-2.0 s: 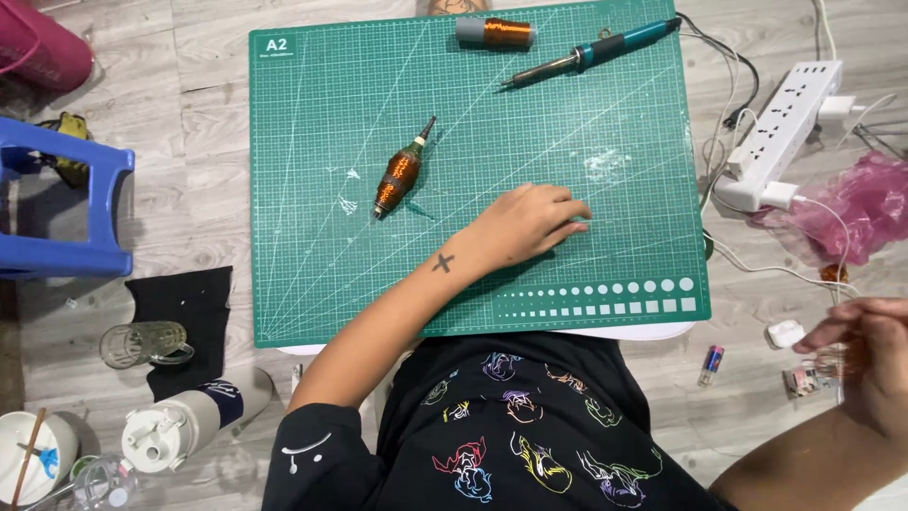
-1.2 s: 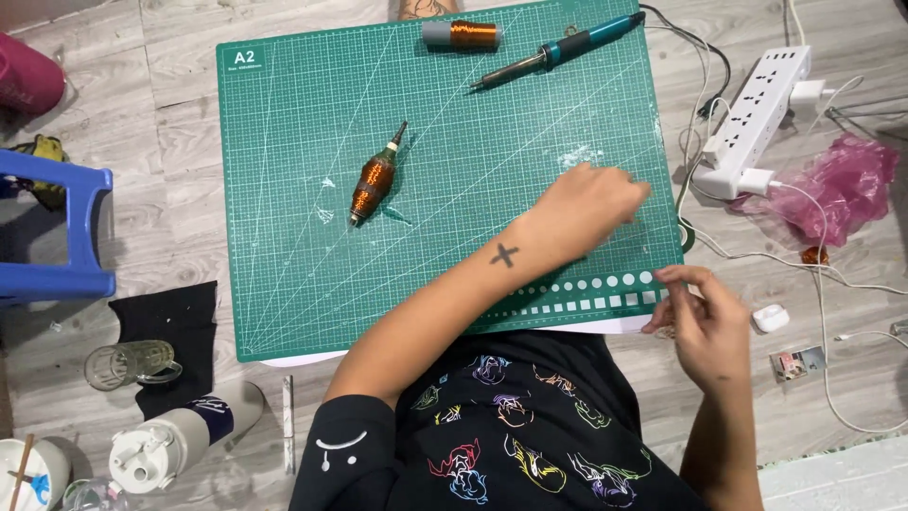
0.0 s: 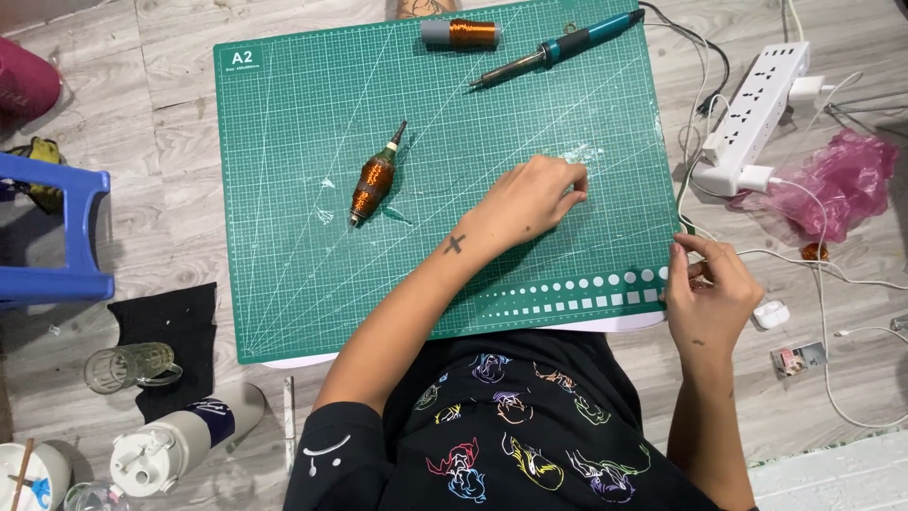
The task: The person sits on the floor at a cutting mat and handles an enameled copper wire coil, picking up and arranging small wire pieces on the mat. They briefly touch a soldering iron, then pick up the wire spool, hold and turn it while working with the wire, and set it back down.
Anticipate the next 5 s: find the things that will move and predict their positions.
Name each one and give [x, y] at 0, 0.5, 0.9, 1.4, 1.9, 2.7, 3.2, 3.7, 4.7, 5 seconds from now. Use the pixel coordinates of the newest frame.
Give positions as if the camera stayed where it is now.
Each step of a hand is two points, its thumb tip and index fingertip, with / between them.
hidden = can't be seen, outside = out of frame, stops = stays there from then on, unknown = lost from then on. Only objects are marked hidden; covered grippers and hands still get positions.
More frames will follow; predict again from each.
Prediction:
green-handled tool wound with copper wire: [375, 180] [375, 180] [375, 180] [375, 180] [375, 180] [364, 168] [322, 166] [336, 176] [480, 246] [488, 244]
left hand: [577, 197]/[572, 195] [591, 171]/[590, 171] [516, 112]/[521, 118] [533, 193]/[541, 172] [340, 157]/[337, 127] [382, 168]/[358, 153] [324, 155]/[315, 119] [330, 162]/[350, 149] [490, 259]/[476, 218] [503, 268]/[480, 209]
right hand: [678, 249]/[681, 236] [657, 297]/[652, 281] [827, 370]/[827, 362] [837, 420]/[836, 416] unknown

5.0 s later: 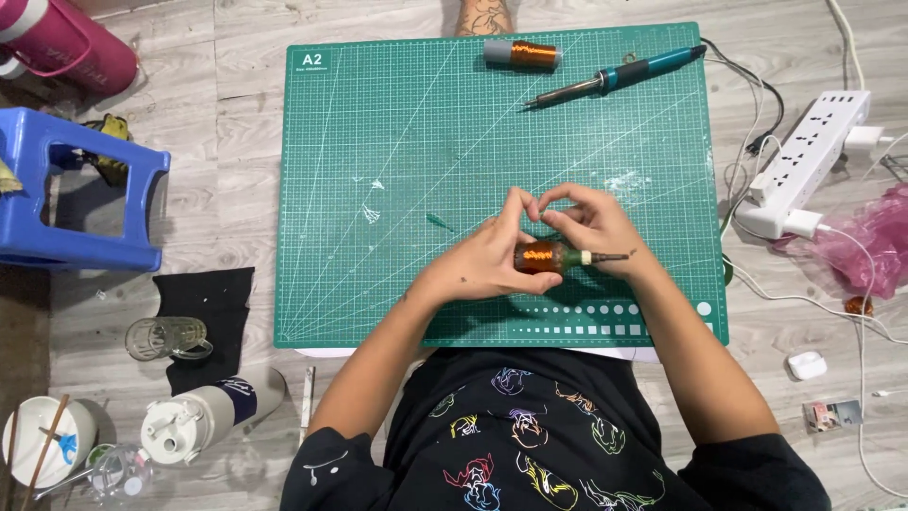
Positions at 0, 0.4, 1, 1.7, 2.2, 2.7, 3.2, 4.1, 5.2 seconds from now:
green-handled tool wound with copper wire: [539, 257] [510, 207] [519, 234] [559, 279] [536, 258] [510, 218] [530, 264] [534, 273] [489, 158]
left hand: [551, 282]/[533, 222] [513, 223]/[526, 186] [514, 253]/[513, 218] [547, 294]/[546, 252] [524, 268]/[531, 240] [500, 230]/[508, 210] [516, 271]/[524, 256] [531, 286]/[552, 234] [499, 171]/[490, 137]
right hand: [550, 217]/[535, 205] [538, 251]/[527, 251] [569, 268]/[551, 264] [563, 212]/[556, 225] [564, 254]/[558, 263] [522, 286]/[520, 295] [534, 259]/[520, 264] [550, 272]/[532, 261] [518, 184]/[526, 151]

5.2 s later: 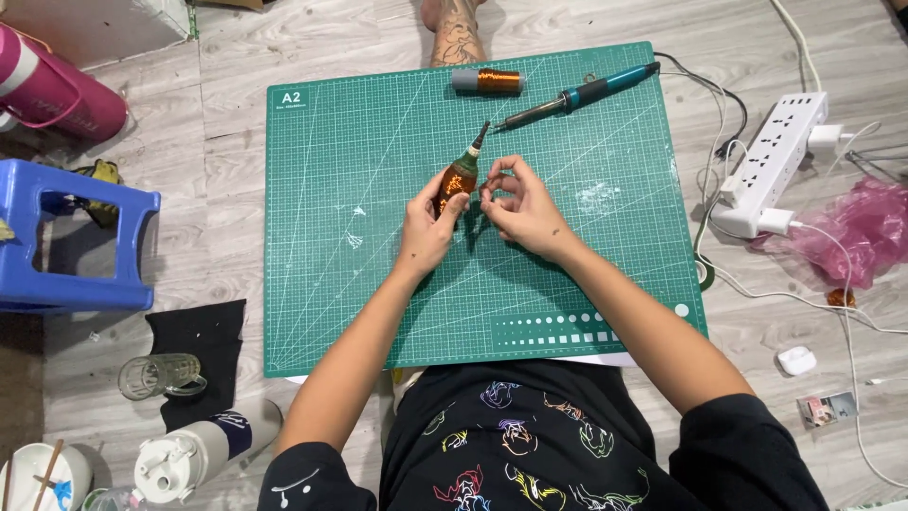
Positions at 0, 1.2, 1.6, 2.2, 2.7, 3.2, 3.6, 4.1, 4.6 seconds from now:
green-handled tool wound with copper wire: [457, 182] [420, 169] [405, 165] [453, 188] [454, 189] [441, 178] [426, 172] [418, 169] [454, 191]
left hand: [467, 193]/[457, 163] [430, 171]/[419, 148] [417, 168]/[403, 146] [461, 201]/[455, 165] [466, 204]/[462, 169] [449, 189]/[444, 160] [438, 178]/[427, 150] [432, 171]/[417, 147] [462, 198]/[455, 162]
right hand: [485, 204]/[490, 174] [474, 225]/[468, 203] [476, 236]/[464, 205] [470, 209]/[476, 185] [477, 207]/[481, 177] [479, 225]/[474, 176] [478, 237]/[464, 190] [476, 241]/[454, 194] [476, 214]/[476, 172]

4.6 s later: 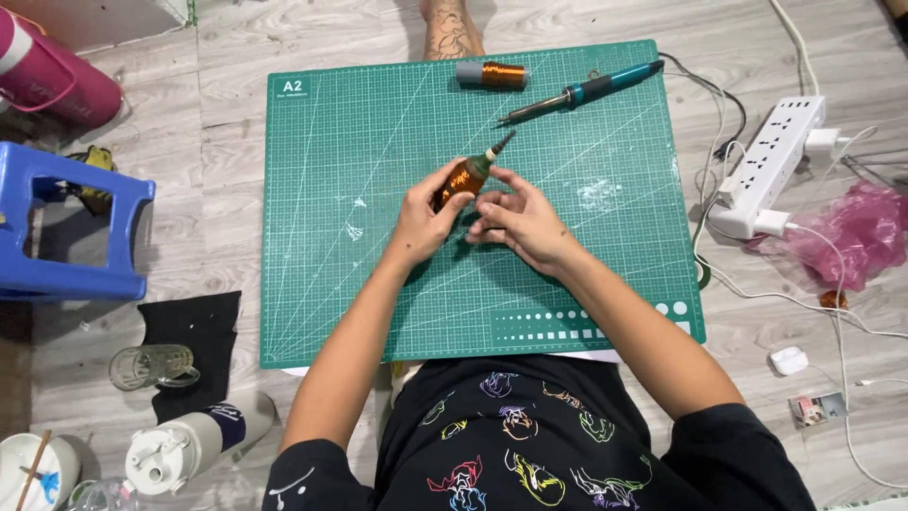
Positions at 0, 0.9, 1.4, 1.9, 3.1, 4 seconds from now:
green-handled tool wound with copper wire: [463, 182] [439, 161] [433, 158] [432, 159] [431, 157] [468, 180]
left hand: [471, 189]/[464, 153] [448, 168]/[436, 143] [444, 164]/[432, 139] [444, 165]/[431, 139] [446, 164]/[431, 133] [463, 194]/[463, 155]
right hand: [483, 206]/[484, 164] [478, 225]/[472, 169] [480, 225]/[469, 178] [484, 206]/[471, 196] [487, 223]/[480, 221] [500, 207]/[478, 198]

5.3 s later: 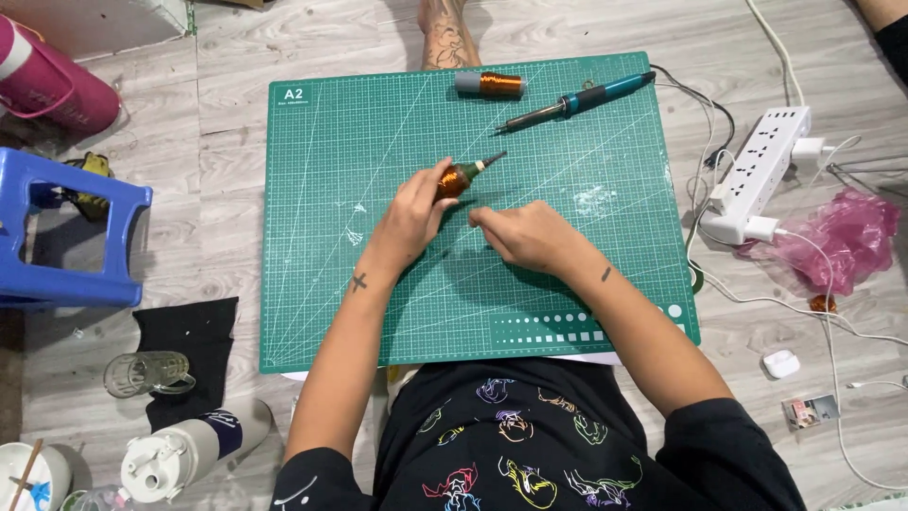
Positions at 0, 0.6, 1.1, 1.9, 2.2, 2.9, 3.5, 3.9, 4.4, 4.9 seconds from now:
green-handled tool wound with copper wire: [451, 182] [517, 237] [459, 188] [503, 218] [508, 224] [502, 221] [435, 167] [452, 179] stops
left hand: [458, 200]/[451, 154] [512, 251]/[517, 236] [465, 207]/[455, 188] [499, 231]/[500, 208] [502, 237]/[520, 200] [503, 235]/[512, 193] [436, 173]/[441, 150] [458, 187]/[459, 161] stops
right hand: [487, 221]/[482, 220] [519, 179]/[503, 181] [483, 225]/[482, 225] [524, 187]/[516, 188] [524, 181]/[508, 185] [526, 178]/[522, 176] [509, 187]/[512, 189] [501, 192]/[499, 177] [507, 182]/[500, 178] [500, 188]/[489, 185]

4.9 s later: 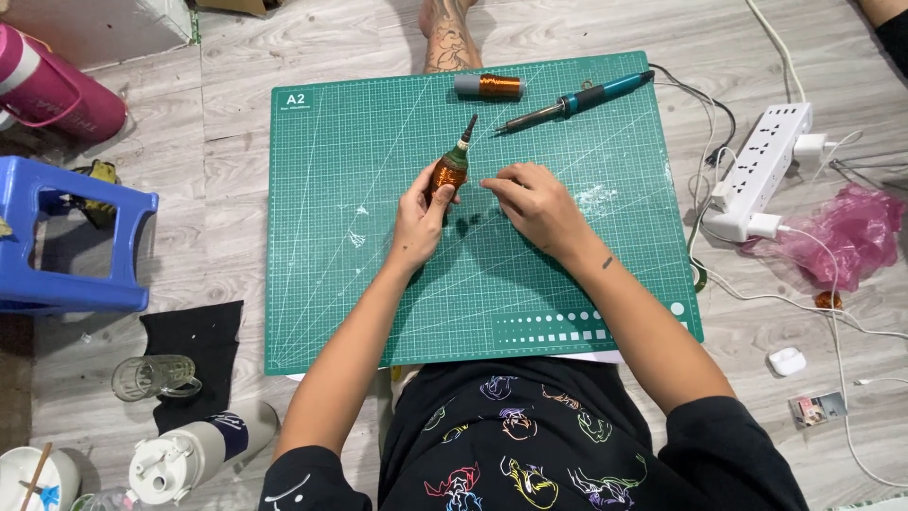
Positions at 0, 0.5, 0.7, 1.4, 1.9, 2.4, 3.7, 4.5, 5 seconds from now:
right hand: [497, 185]/[486, 182] [489, 203]/[469, 195] [489, 207]/[472, 199] [489, 211]/[477, 206] [492, 215]/[478, 209] [490, 212]/[477, 209] [489, 200]/[477, 191] [490, 206]/[477, 190] [490, 214]/[472, 198]

